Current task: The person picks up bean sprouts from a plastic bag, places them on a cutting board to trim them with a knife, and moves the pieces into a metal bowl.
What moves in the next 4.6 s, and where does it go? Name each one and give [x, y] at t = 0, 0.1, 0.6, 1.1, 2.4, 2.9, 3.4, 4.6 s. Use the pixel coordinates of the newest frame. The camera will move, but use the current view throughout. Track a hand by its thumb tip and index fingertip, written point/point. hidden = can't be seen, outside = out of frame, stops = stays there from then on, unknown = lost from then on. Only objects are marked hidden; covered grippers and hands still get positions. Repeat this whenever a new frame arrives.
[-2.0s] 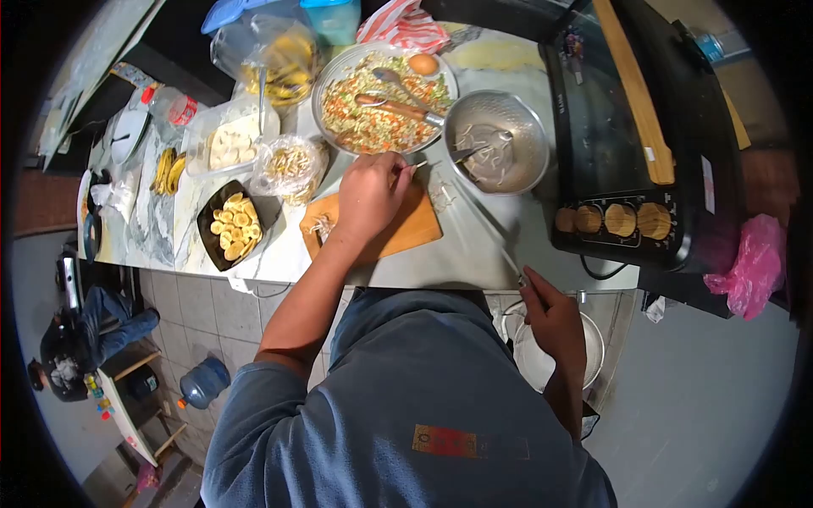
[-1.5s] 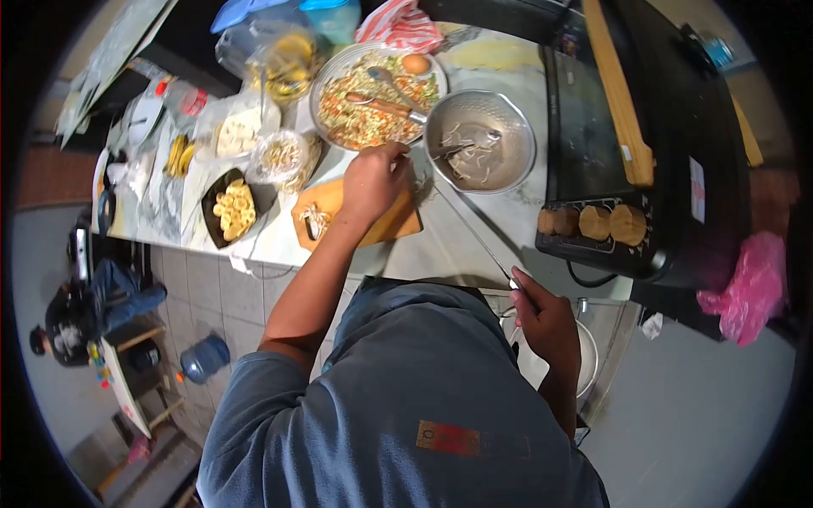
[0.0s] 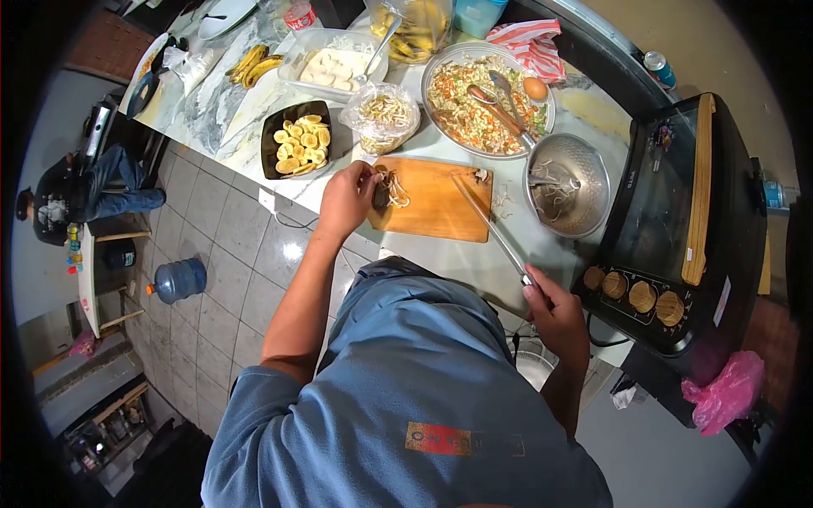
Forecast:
long kitchen knife: [497, 234] [496, 235] [493, 237] [501, 236] [494, 236] [475, 235] [474, 231] [467, 228]
bean sprout: hidden hidden [384, 173] [401, 176] hidden hidden [436, 178] [433, 181]
left hand: [377, 178]/[371, 178] [379, 180]/[371, 180] [379, 178]/[377, 177] [396, 178]/[394, 176] [433, 196]/[421, 182] [427, 193]/[421, 184] [432, 186]/[422, 179] [428, 184]/[422, 181]
right hand: [527, 290]/[527, 267] [527, 291]/[527, 267] [524, 290]/[523, 267] [526, 291]/[528, 268] [513, 289]/[516, 267] [495, 281]/[499, 263] [494, 280]/[498, 262] [485, 273]/[492, 256]

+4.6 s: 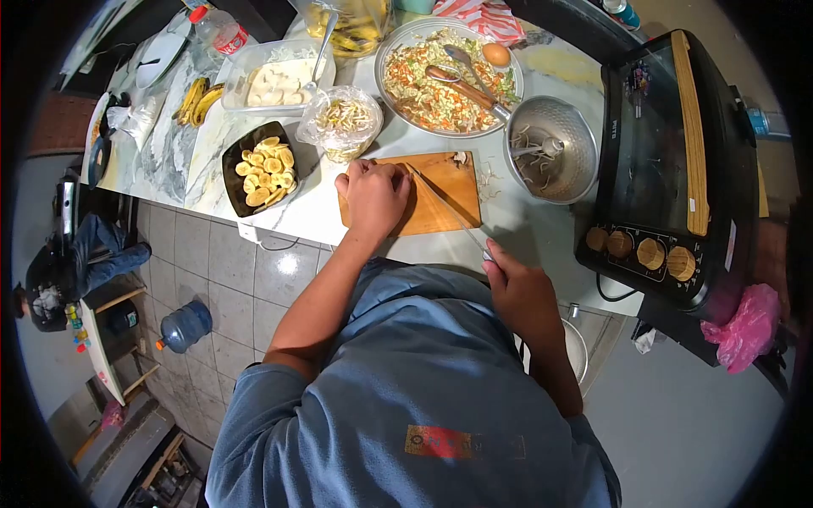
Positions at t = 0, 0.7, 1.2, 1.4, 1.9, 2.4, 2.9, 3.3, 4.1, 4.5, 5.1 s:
long kitchen knife: [457, 220] [509, 227] [541, 267] [545, 274] [525, 248] [504, 232] stops
bean sprout: [410, 175] [475, 160] [525, 150] [540, 150] hidden hidden hidden hidden hidden hidden hidden
bean sprout: hidden hidden hidden hidden hidden hidden hidden hidden [394, 183] [419, 187] [422, 190]
left hand: [406, 180]/[399, 179] [411, 181]/[405, 179] [518, 157]/[513, 155] [538, 151]/[535, 147] [439, 162]/[429, 160] [355, 191]/[351, 187] [386, 201]/[377, 192] [386, 200]/[375, 193] [396, 179]/[386, 182] [408, 176]/[399, 175] [412, 190]/[412, 180]
right hand: [486, 263]/[489, 242] [528, 281]/[531, 265] [550, 319]/[552, 302] [552, 327]/[553, 310] [552, 296]/[551, 272] [542, 278]/[537, 254] [535, 279]/[531, 256] stops

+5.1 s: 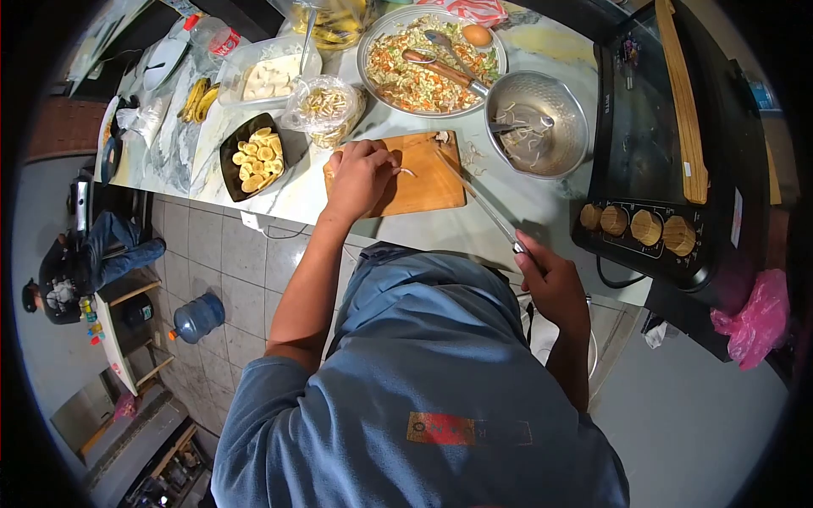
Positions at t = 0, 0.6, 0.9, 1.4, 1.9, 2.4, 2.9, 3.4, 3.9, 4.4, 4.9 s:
long kitchen knife: [485, 207] [477, 207] [477, 204] [468, 203] [462, 205] [461, 206] [462, 206] [504, 200] [450, 204] [470, 203] [524, 223]
bean sprout: [404, 170] [393, 165] [407, 162] [417, 166] [415, 167] [416, 167] [416, 167] [416, 168] [403, 176] [401, 177] [470, 136]
left hand: [394, 171]/[394, 161] [382, 162]/[375, 162] [394, 165]/[389, 165] [410, 173]/[397, 162] [413, 176]/[399, 171] [409, 173]/[400, 170] [410, 172]/[400, 169] [411, 173]/[400, 172] [396, 182]/[387, 176] [390, 182]/[383, 173] [456, 140]/[450, 134]
right hand: [517, 259]/[518, 234] [509, 258]/[510, 233] [509, 256]/[509, 231] [499, 253]/[500, 231] [493, 253]/[494, 233] [492, 255]/[494, 232] [489, 255]/[491, 237] [519, 256]/[524, 235] [480, 253]/[482, 231] [495, 256]/[498, 235] [537, 278]/[542, 260]

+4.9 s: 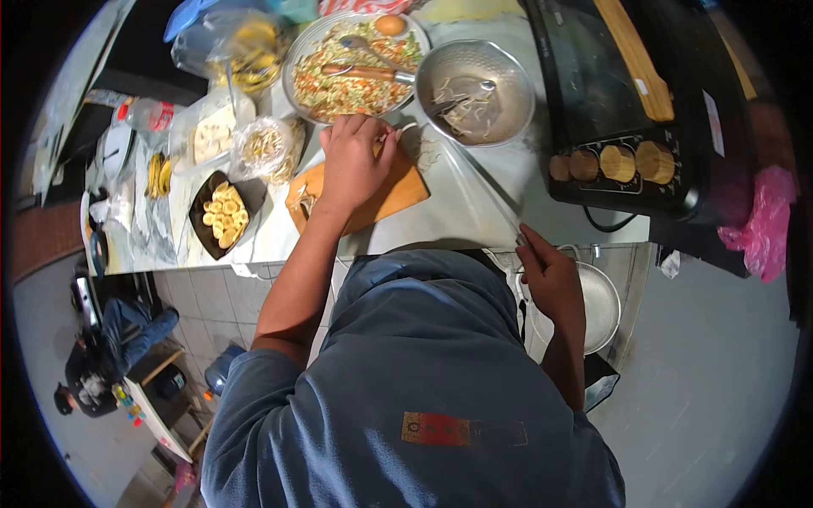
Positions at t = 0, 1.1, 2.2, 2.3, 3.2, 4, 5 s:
long kitchen knife: [490, 197] [424, 192] [419, 188] [424, 185] [432, 204] stops
bean sprout: hidden hidden [322, 184] [337, 177] [363, 169] stops
left hand: [394, 137]/[386, 134] [296, 208]/[291, 202] [309, 194]/[302, 194] [327, 186]/[320, 185] [354, 173]/[352, 171] stops
right hand: [519, 248]/[521, 228] [478, 229]/[470, 205] [467, 227]/[461, 203] [472, 228]/[468, 203] [479, 238]/[476, 219] stops

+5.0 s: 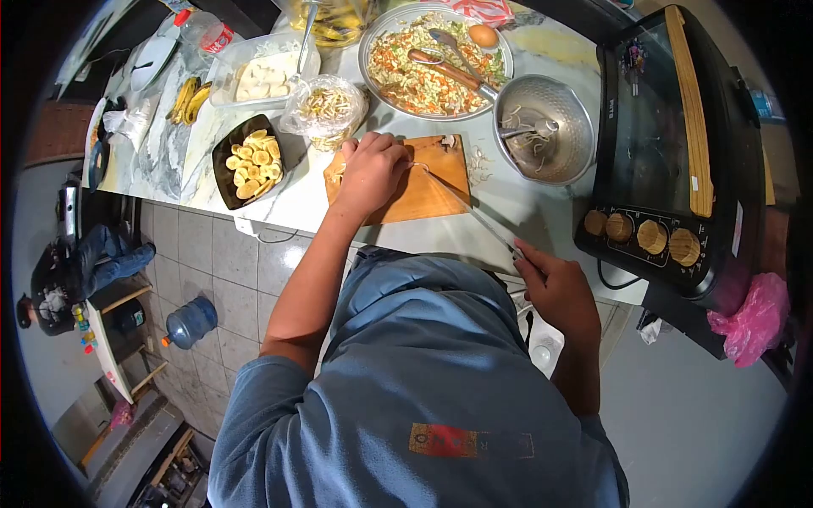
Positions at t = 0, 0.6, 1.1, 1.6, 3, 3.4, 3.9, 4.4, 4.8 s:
long kitchen knife: [478, 216] [470, 227] [516, 219] [470, 226] [494, 218] [470, 211] [472, 216] [483, 218] [508, 236]
bean sprout: [417, 165] [403, 151] [411, 147] [398, 146] hidden hidden hidden hidden hidden
bean sprout: hidden hidden hidden hidden hidden hidden [368, 190] [381, 182] [408, 172]
left hand: [407, 164]/[403, 162] [388, 154]/[382, 153] [398, 150]/[391, 146] [384, 149]/[378, 148] [354, 167]/[348, 162] [338, 191]/[336, 185] [361, 192]/[358, 183] [371, 178]/[364, 173] [417, 159]/[414, 154]
right hand: [518, 264]/[517, 246] [512, 270]/[511, 251] [541, 275]/[542, 256] [500, 276]/[501, 258] [534, 266]/[531, 242] [516, 256]/[513, 232] [514, 264]/[512, 239] [521, 269]/[520, 244] [536, 286]/[536, 266]

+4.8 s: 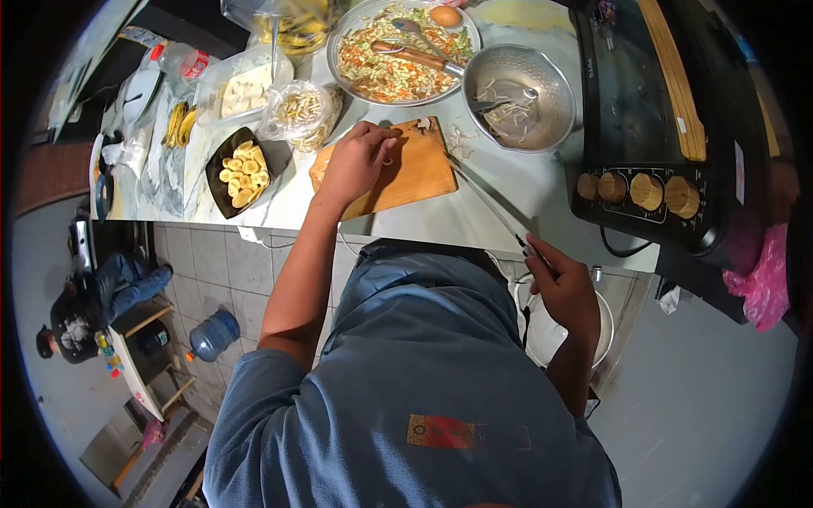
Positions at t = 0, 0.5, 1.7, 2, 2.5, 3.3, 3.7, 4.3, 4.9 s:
long kitchen knife: [494, 210] [479, 205] [453, 194] [453, 192] [446, 191] [445, 190] [446, 192] [446, 192] [461, 191]
bean sprout: [387, 160] [387, 160] [386, 159] [388, 157] [384, 158] [383, 159] [383, 159] [382, 160] [372, 165]
left hand: [394, 146]/[391, 142] [379, 169]/[372, 157] [378, 166]/[371, 154] [376, 162]/[371, 158] [370, 157]/[368, 152] [370, 158]/[366, 153] unknown
right hand: [529, 259]/[529, 238] [517, 259]/[517, 236] [495, 236]/[494, 214] [499, 236]/[498, 214] [493, 230]/[491, 210] [489, 229]/[489, 209] [488, 228]/[489, 209] [487, 233]/[489, 208] [503, 239]/[502, 217]

